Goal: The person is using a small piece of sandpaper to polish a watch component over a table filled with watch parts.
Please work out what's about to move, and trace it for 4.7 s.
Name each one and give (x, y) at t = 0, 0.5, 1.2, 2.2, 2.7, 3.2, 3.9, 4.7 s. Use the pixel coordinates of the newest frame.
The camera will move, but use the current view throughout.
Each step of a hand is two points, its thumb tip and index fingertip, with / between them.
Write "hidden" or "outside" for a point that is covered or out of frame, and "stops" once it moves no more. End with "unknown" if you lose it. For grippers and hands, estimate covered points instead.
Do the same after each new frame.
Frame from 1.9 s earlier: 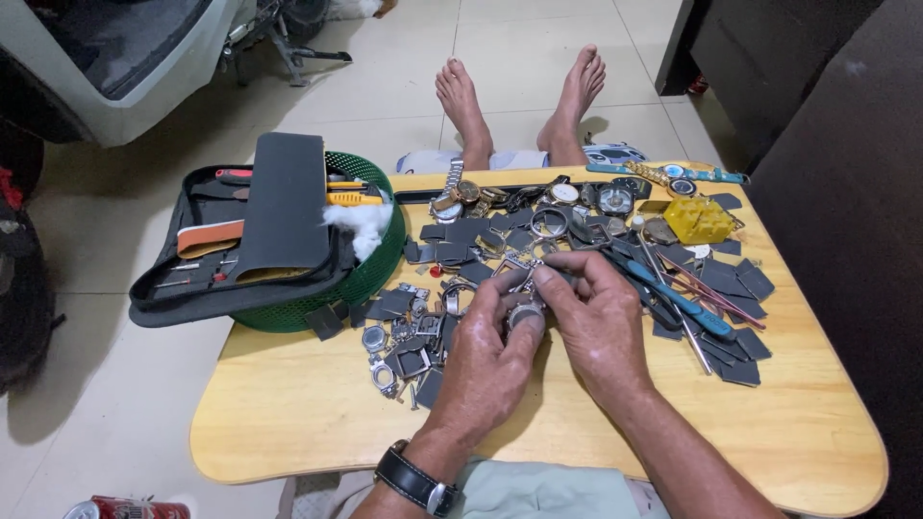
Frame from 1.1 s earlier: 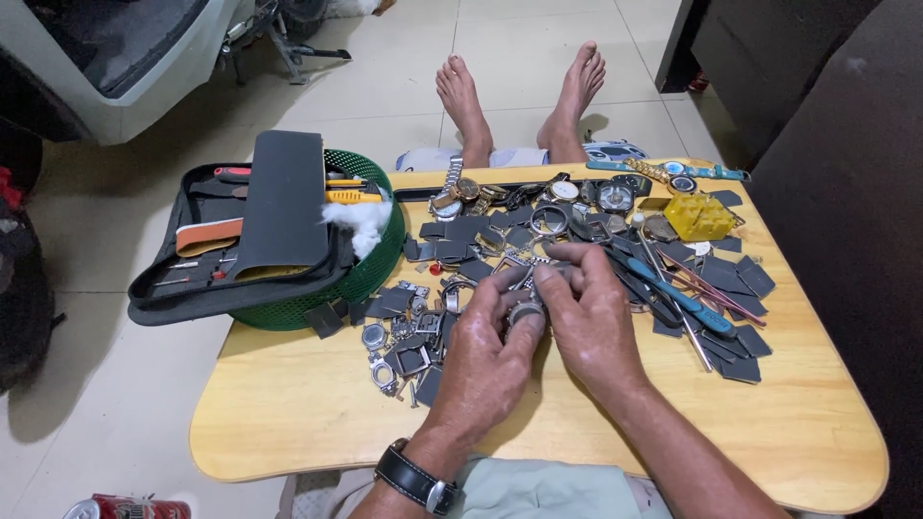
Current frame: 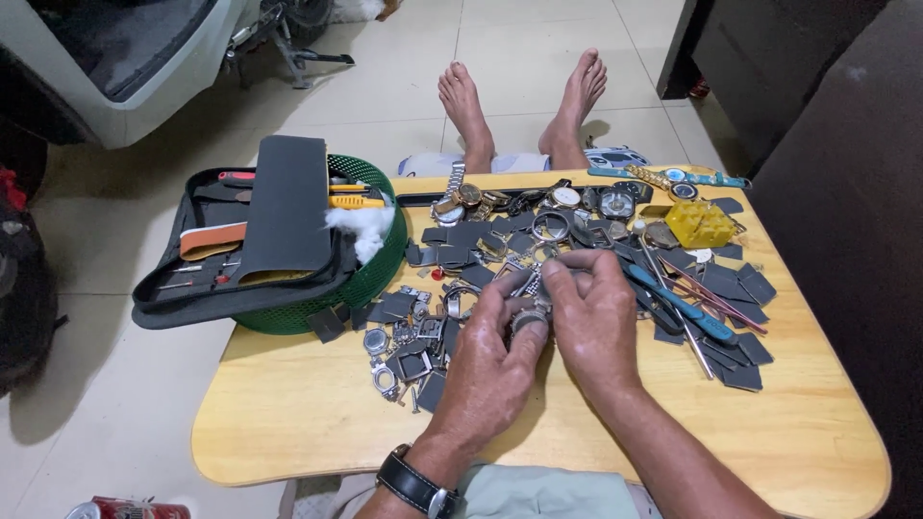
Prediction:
small dark sandpaper piece: (554, 265) (552, 271) (535, 287) (551, 277) (547, 275) (539, 284) (547, 277) (546, 286)
right hand: (553, 271)/(562, 261) (548, 279)/(556, 264) (534, 298)/(545, 259) (551, 289)/(559, 264) (543, 285)/(543, 280) (540, 292)/(535, 285) (548, 287)/(543, 286) (550, 293)/(545, 278)

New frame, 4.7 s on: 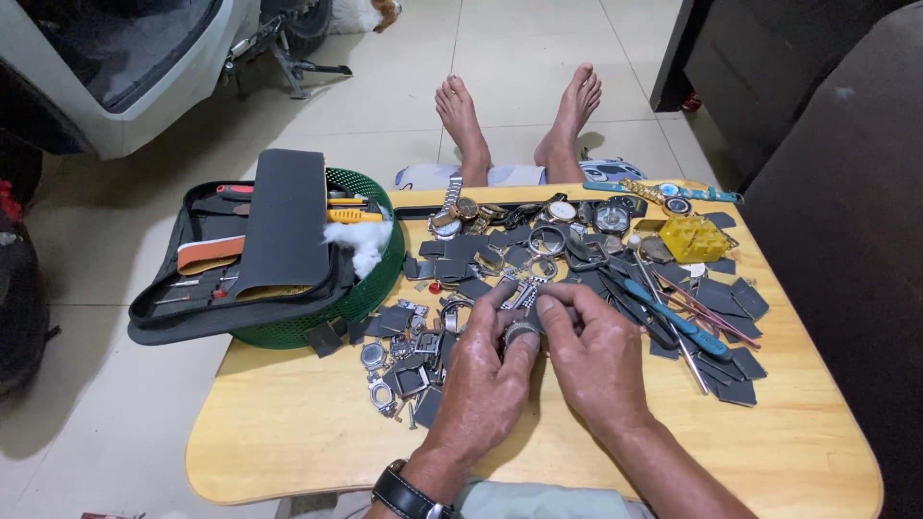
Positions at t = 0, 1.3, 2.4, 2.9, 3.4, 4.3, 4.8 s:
silver metal-band wristwatch: (519, 323) (518, 327) (516, 335) (528, 341) (524, 339) (529, 337) (536, 326)
left hand: (526, 343)/(511, 281) (525, 359)/(511, 277) (529, 341)/(538, 321) (544, 363)/(539, 322) (537, 357)/(537, 316) (541, 349)/(542, 332) (535, 332)/(546, 346)
right hand: (545, 307)/(540, 293) (540, 309)/(535, 296) (533, 314)/(532, 298) (543, 311)/(547, 292) (537, 313)/(532, 294) (536, 306)/(533, 296) (543, 297)/(552, 272)

